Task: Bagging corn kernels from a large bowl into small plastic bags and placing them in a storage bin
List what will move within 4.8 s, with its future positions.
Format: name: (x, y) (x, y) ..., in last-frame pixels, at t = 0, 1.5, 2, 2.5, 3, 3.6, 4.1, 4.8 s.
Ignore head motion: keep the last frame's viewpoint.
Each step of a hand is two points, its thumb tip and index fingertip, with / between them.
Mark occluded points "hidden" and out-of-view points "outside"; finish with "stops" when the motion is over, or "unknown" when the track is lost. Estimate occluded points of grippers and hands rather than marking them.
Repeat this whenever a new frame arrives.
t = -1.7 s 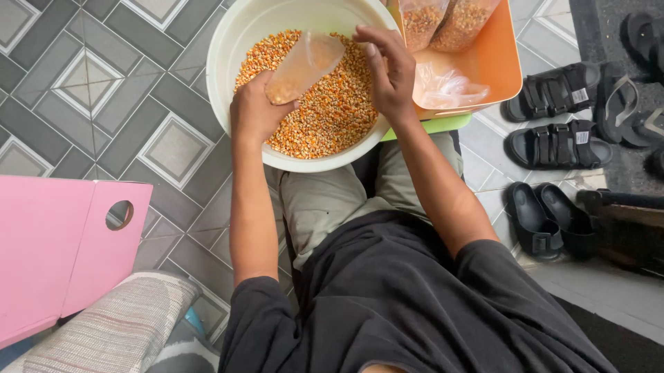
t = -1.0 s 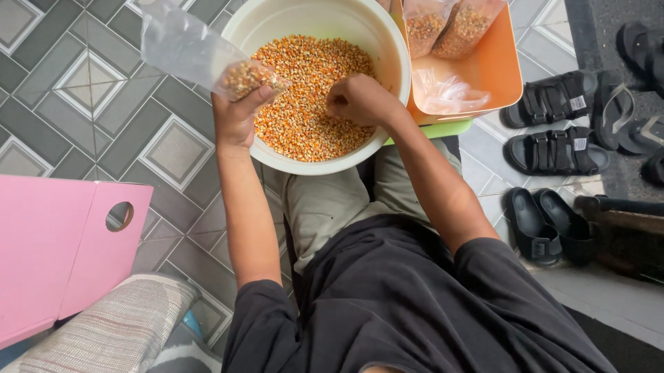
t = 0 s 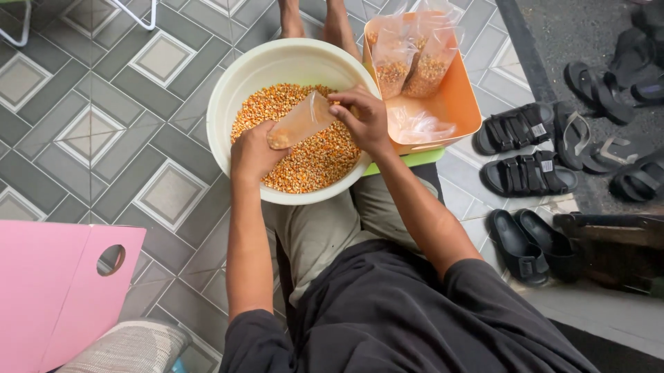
clear plastic bag partly filled with corn: (300, 121) (272, 113) (277, 114) (281, 113) (284, 114) (291, 117) (296, 120) (298, 124)
left hand: (291, 150)/(281, 132) (286, 137)/(267, 123) (285, 140)/(268, 126) (287, 140)/(271, 126) (286, 144)/(270, 130) (287, 148)/(275, 129) (290, 152)/(275, 135) (292, 155)/(275, 140)
right hand: (328, 106)/(329, 95) (314, 156)/(315, 152) (315, 119)/(314, 115) (325, 104)/(324, 95) (324, 101)/(322, 94) (335, 98)/(334, 87) (340, 100)/(341, 92) (329, 110)/(325, 100)

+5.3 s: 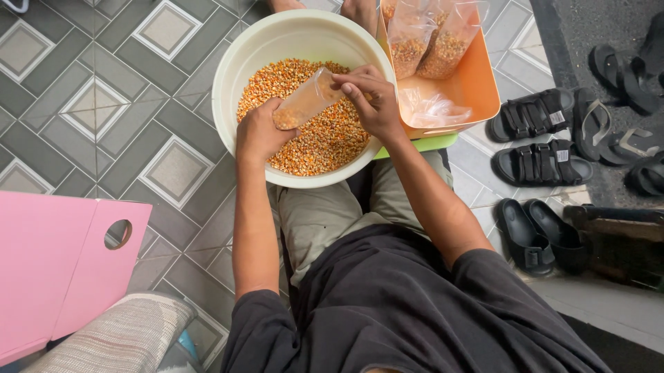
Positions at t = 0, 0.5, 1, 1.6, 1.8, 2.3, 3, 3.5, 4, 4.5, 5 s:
clear plastic bag partly filled with corn: (306, 100) (226, 80) (230, 74) (279, 90) (289, 93) (309, 100) (308, 97) (294, 97) (218, 87) (250, 79) (269, 78)
left hand: (299, 134)/(285, 114) (284, 109)/(267, 91) (282, 110)/(266, 90) (299, 121)/(284, 100) (302, 124)/(287, 107) (305, 135)/(295, 111) (305, 131)/(291, 115) (308, 132)/(296, 112) (273, 120)/(266, 93) (285, 111)/(276, 99) (300, 123)/(288, 106)
right hand: (344, 85)/(334, 78) (323, 99)/(324, 90) (324, 137)/(328, 131) (336, 83)/(335, 75) (344, 75)/(343, 67) (344, 82)/(344, 69) (362, 76)/(344, 59) (360, 69)/(350, 57) (332, 134)/(335, 129) (320, 108)/(321, 105) (330, 88)/(328, 83)

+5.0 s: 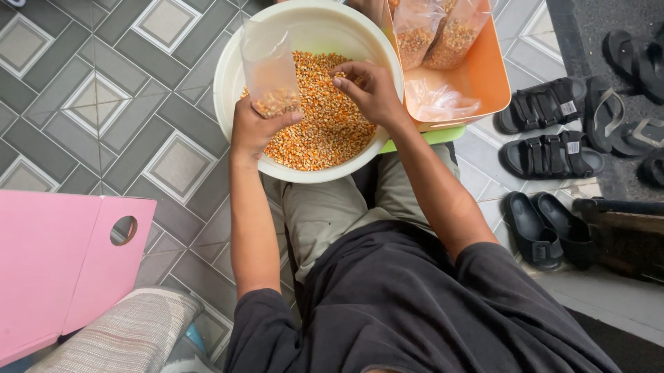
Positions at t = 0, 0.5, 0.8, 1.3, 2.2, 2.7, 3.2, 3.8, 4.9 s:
clear plastic bag partly filled with corn: (270, 70) (284, 82) (303, 85) (311, 91) (311, 92) (305, 86) (257, 71) (271, 79) (277, 80)
left hand: (302, 117)/(289, 99) (301, 119)/(286, 98) (299, 123)/(284, 103) (300, 126)/(290, 106) (299, 127)/(294, 102) (297, 124)/(287, 98) (292, 105)/(271, 83) (295, 111)/(276, 91) (297, 111)/(279, 92)
right hand: (333, 81)/(330, 75) (340, 70)/(338, 63) (352, 64)/(352, 56) (346, 70)/(346, 59) (345, 71)/(342, 58) (349, 67)/(348, 50) (333, 149)/(323, 118) (320, 126)/(322, 123) (319, 101)/(323, 106)

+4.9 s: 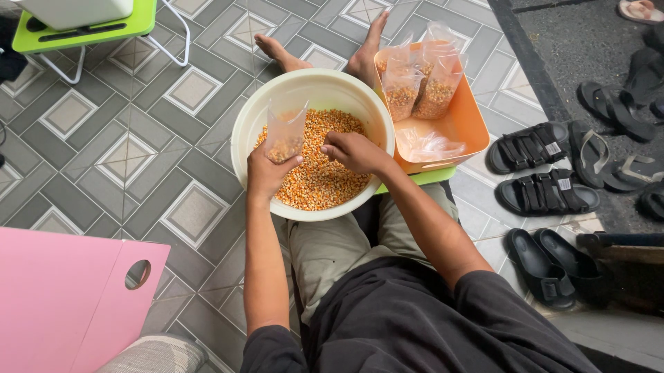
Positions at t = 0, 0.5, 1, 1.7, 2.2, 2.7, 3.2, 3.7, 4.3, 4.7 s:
clear plastic bag partly filled with corn: (285, 133) (302, 137) (312, 140) (316, 143) stops
left hand: (303, 158)/(287, 143) (305, 166)/(293, 148) (303, 170)/(296, 151) stops
right hand: (322, 149)/(326, 153) (346, 118)/(345, 120) (361, 110)/(353, 110) (351, 118)/(341, 117) (349, 119)/(340, 118) (342, 126)/(339, 119) (348, 118)/(338, 119) (346, 121)/(338, 120) (338, 132)/(339, 132) (333, 138)/(337, 139)

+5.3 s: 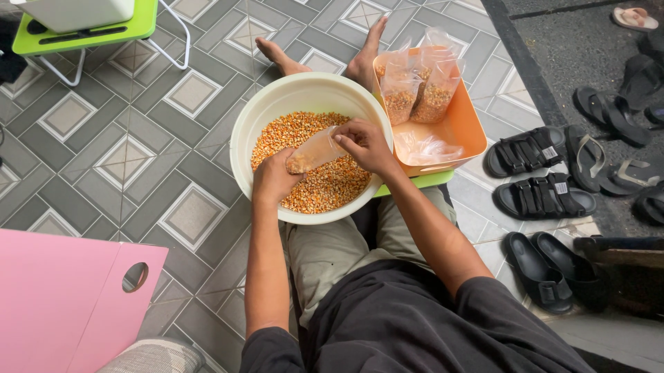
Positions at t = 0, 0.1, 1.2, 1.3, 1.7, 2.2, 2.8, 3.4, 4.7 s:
clear plastic bag partly filled with corn: (315, 150) (315, 150) (314, 144) (297, 139) (268, 129) (274, 135) (276, 134) (282, 139) (239, 131)
left hand: (306, 176)/(301, 155) (307, 176)/(301, 155) (304, 173)/(297, 152) (303, 165)/(291, 145) (296, 159)/(274, 137) (298, 162)/(280, 142) (301, 161)/(282, 138) (304, 163)/(286, 146) (287, 156)/(273, 138)
right hand: (334, 136)/(333, 136) (335, 136)/(333, 136) (353, 129)/(346, 124) (350, 130)/(345, 123) (332, 203)/(328, 167) (324, 179)/(322, 166) (316, 168)/(320, 153) (329, 168)/(330, 164) (313, 180)/(309, 147)

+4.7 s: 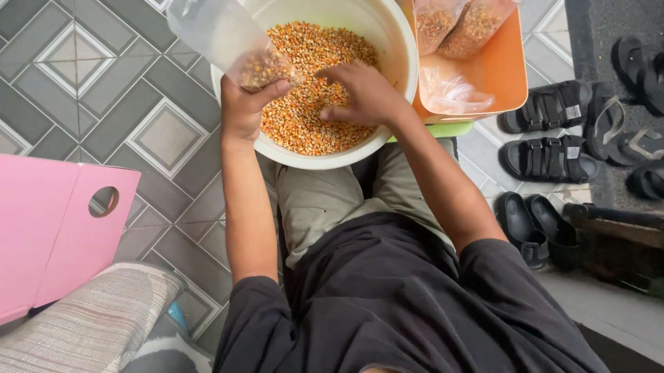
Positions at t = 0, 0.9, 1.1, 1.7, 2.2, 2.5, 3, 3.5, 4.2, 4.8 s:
clear plastic bag partly filled with corn: (228, 41) (226, 41) (226, 38) (224, 36) (262, 78) (262, 81) (259, 57) (259, 53) (261, 42) (251, 36)
filled plastic bag of corn: (434, 24) (434, 24) (434, 24) (434, 24) (434, 24) (434, 24) (434, 24) (434, 24) (434, 24) (440, 63)
left hand: (290, 85)/(273, 57) (283, 78)/(266, 57) (284, 78)/(270, 60) (287, 79)/(267, 52) (304, 89)/(276, 53) (291, 84)/(270, 52) (297, 86)/(274, 62) (298, 87)/(276, 68) (302, 84)/(281, 60) (296, 78)/(279, 65)
right hand: (317, 119)/(316, 75) (334, 126)/(329, 82) (336, 124)/(332, 90) (337, 114)/(335, 105) (331, 117)/(334, 102) (326, 117)/(330, 101) (334, 122)/(337, 104) (335, 126)/(337, 107) (335, 109)/(338, 90) (434, 101)/(466, 94)

